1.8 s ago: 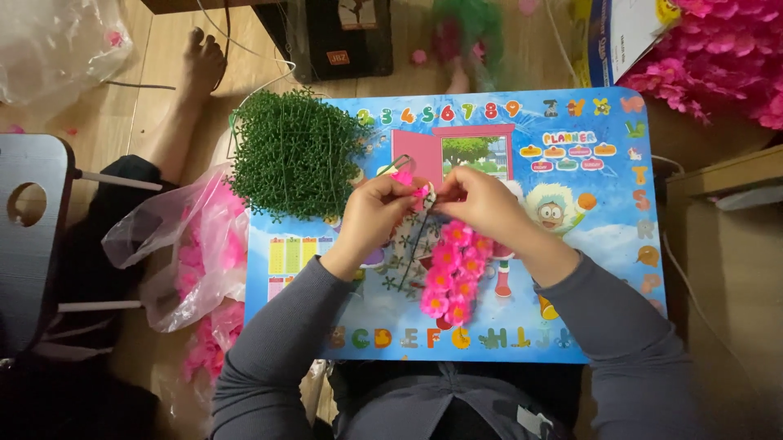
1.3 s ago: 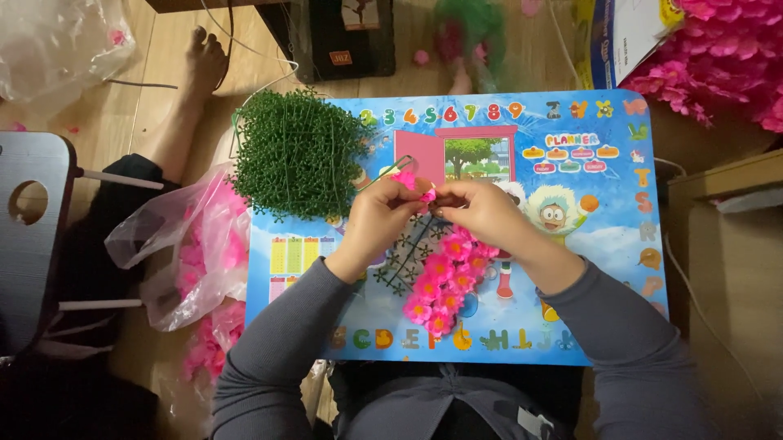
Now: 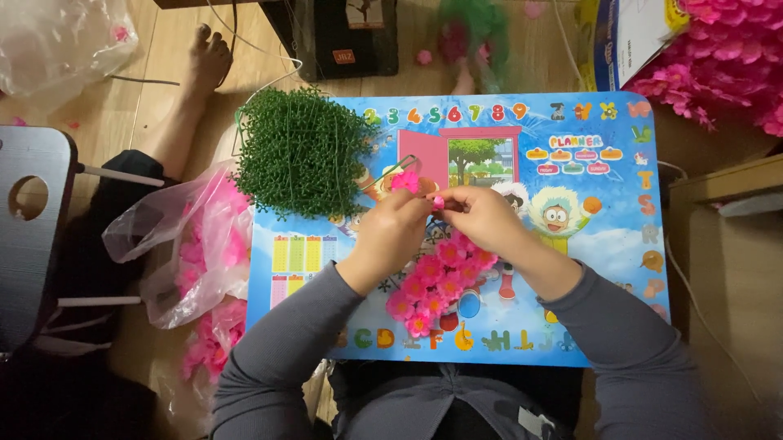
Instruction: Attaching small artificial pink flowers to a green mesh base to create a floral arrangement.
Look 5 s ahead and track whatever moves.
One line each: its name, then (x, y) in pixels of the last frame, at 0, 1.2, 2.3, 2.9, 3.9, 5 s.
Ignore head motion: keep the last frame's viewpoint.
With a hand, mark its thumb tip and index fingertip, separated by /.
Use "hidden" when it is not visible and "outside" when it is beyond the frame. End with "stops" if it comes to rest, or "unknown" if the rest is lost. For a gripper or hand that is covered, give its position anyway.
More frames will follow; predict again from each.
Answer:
green mesh base with pink flowers: (428, 269) (440, 254) (438, 260) (438, 260) (414, 255) (407, 270)
small pink flower: (438, 202) (463, 203) hidden hidden hidden hidden
small pink flower: (405, 182) (408, 181) (440, 205) (454, 201) (430, 200) (437, 215)
left hand: (425, 206)/(430, 211) (396, 185)/(404, 170) (449, 259)/(437, 176) (433, 226)/(426, 215) (432, 222)/(429, 216) (429, 239)/(432, 233)
right hand: (441, 219)/(431, 201) (454, 213)/(451, 194) (446, 212)/(449, 218) (472, 209)/(473, 208) (450, 231)/(442, 211) (454, 241)/(448, 236)

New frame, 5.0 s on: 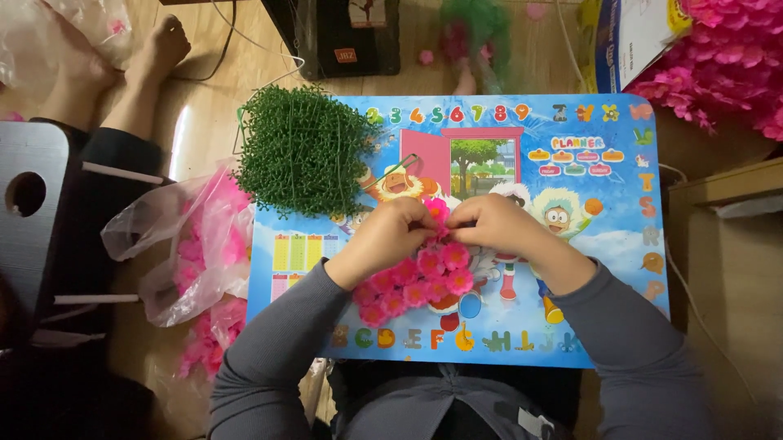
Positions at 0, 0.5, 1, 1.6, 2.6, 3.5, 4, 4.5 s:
green mesh base with pink flowers: (406, 268) (404, 268) (402, 270) (407, 264) (400, 270) (400, 248) stops
small pink flower: (437, 213) (436, 214) (434, 218) (437, 211) (437, 200) (455, 172) stops
left hand: (429, 237)/(432, 230) (425, 239)/(429, 233) (420, 241)/(433, 242) (433, 236)/(436, 228) (179, 315)/(149, 317) (256, 374)/(216, 360) (203, 370)/(206, 375) (228, 392)/(226, 396)
right hand: (453, 239)/(448, 234) (451, 240)/(443, 234) (446, 247)/(445, 240) (453, 230)/(454, 233) (410, 271)/(399, 222) (481, 263)/(495, 234) (513, 229)/(535, 245) (494, 214)/(523, 233)

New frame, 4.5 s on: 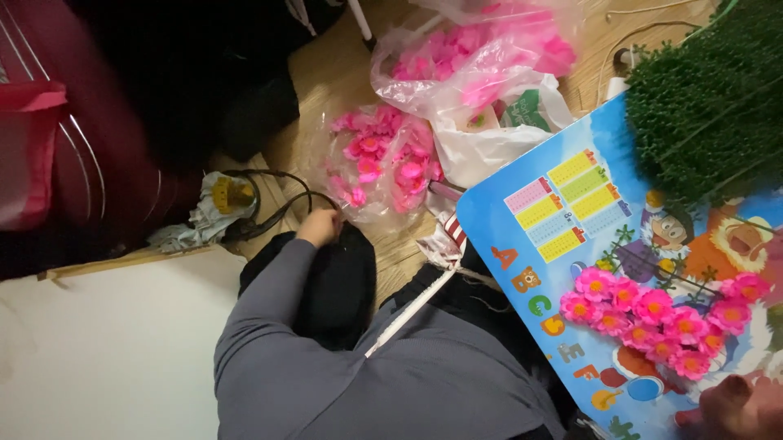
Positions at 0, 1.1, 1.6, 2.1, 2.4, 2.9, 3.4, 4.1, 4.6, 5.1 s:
green mesh base with pink flowers: (656, 306) (656, 306) (656, 306) (656, 306) (656, 306) (656, 306) (664, 355) (713, 415) (753, 437) outside
small pink flower: (745, 288) (745, 288) (745, 288) (745, 288) (745, 288) (745, 288) outside outside outside outside
handful of pink flowers: hidden (319, 216) (335, 217) (316, 187) (319, 185) (325, 181) outside outside outside outside
left hand: (338, 226)/(334, 227) (323, 212)/(318, 202) (337, 226)/(331, 207) (317, 193)/(315, 179) (356, 192)/(350, 172) (329, 190)/(330, 176) (634, 306)/(667, 312) (709, 332)/(730, 323) (764, 392)/(772, 351) outside

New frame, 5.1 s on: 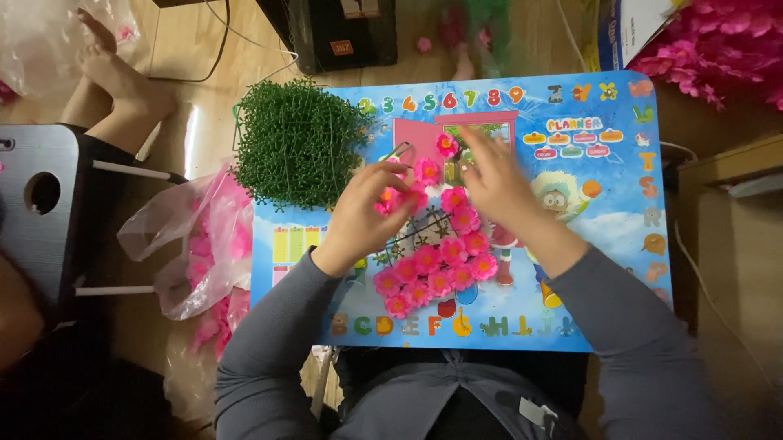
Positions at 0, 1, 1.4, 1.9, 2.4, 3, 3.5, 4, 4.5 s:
green mesh base with pink flowers: (429, 255) (424, 256) (423, 255) (423, 253) (420, 252) (418, 251) stops
small pink flower: (389, 199) (421, 210) (424, 212) (429, 214) (434, 216) (431, 215) (430, 206) hidden hidden
small pink flower: hidden (427, 179) (427, 179) (427, 179) (427, 179) (427, 179) (427, 179) (420, 192) (423, 205)
left hand: (417, 202)/(409, 189) (418, 208)/(421, 196) (420, 227)/(431, 226) (420, 229)/(429, 231) (422, 225)/(427, 229) (427, 219)/(426, 206) (423, 221)/(424, 187) (417, 202)/(411, 177) (422, 212)/(423, 196)
right hand: (468, 169)/(455, 133) (441, 231)/(440, 201) (448, 219)/(443, 209) (447, 221)/(436, 209) (449, 223)/(437, 213) (451, 225)/(441, 218) (443, 193)/(437, 169) (429, 205)/(426, 193) (427, 216)/(430, 196)

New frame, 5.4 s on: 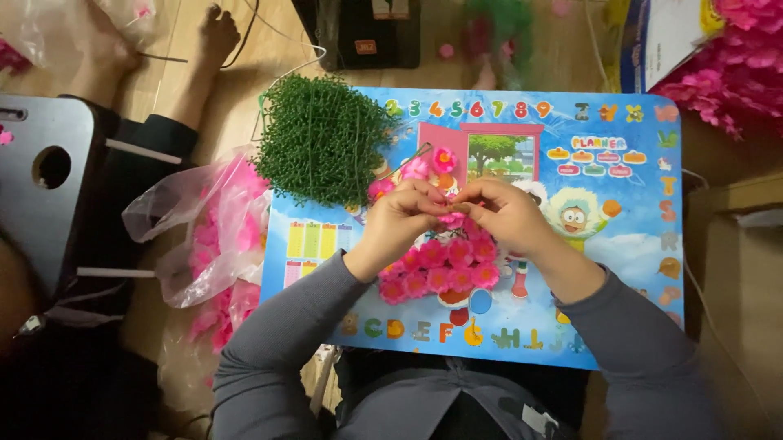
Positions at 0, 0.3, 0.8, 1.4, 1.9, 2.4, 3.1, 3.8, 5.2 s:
green mesh base with pink flowers: (434, 254) (435, 255) (439, 250) (448, 246) (443, 245) (437, 251) (429, 242) (428, 237) (439, 259)
small pink flower: (450, 204) (451, 211) (473, 193) (450, 205) (453, 202) (454, 214) hidden hidden hidden
left hand: (443, 221)/(447, 210) (451, 227)/(452, 220) (483, 214)/(483, 180) (463, 264)/(431, 203) (443, 258)/(443, 243) (424, 244)/(422, 243) (434, 238)/(434, 241) (432, 246)/(431, 247) (443, 269)/(442, 264)
right hand: (463, 207)/(458, 199) (460, 216)/(456, 217) (481, 180)/(479, 188) (459, 211)/(470, 213) (445, 247)/(453, 245) (457, 238)/(474, 205) (458, 240)/(452, 207) (461, 237)/(454, 207) (462, 269)/(450, 238)

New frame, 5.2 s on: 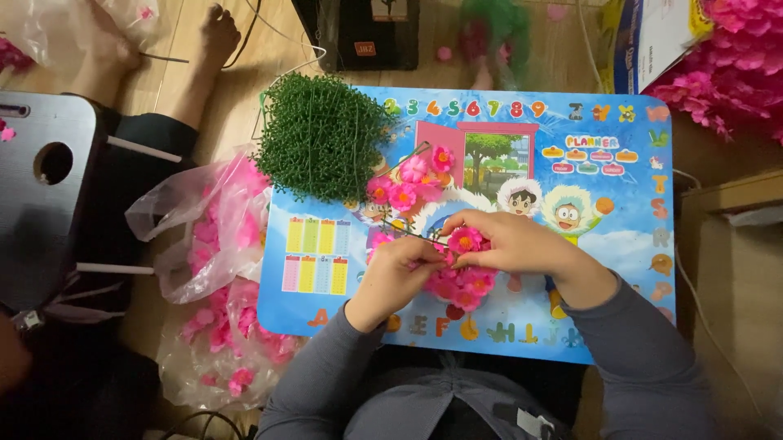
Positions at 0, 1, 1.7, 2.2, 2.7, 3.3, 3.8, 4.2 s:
green mesh base with pink flowers: (438, 257) (447, 251) (458, 256) (461, 261) (463, 260) (463, 260) (456, 259) (449, 254)
small pink flower: hidden (427, 186) (432, 184) (452, 212) (456, 198) (451, 224) hidden hidden
left hand: (443, 267)/(441, 262) (450, 274)/(448, 246) (433, 187)/(429, 182) (454, 218)/(446, 211) (454, 209)/(445, 177) (460, 222)/(467, 208) (442, 231)/(438, 223) (444, 229)/(442, 224)
right hand: (461, 267)/(449, 235) (465, 266)/(452, 219) (472, 218)/(469, 178) (464, 224)/(463, 209) (466, 208)/(470, 201) (467, 227)/(461, 204) (464, 228)/(462, 220) (464, 226)/(458, 213)

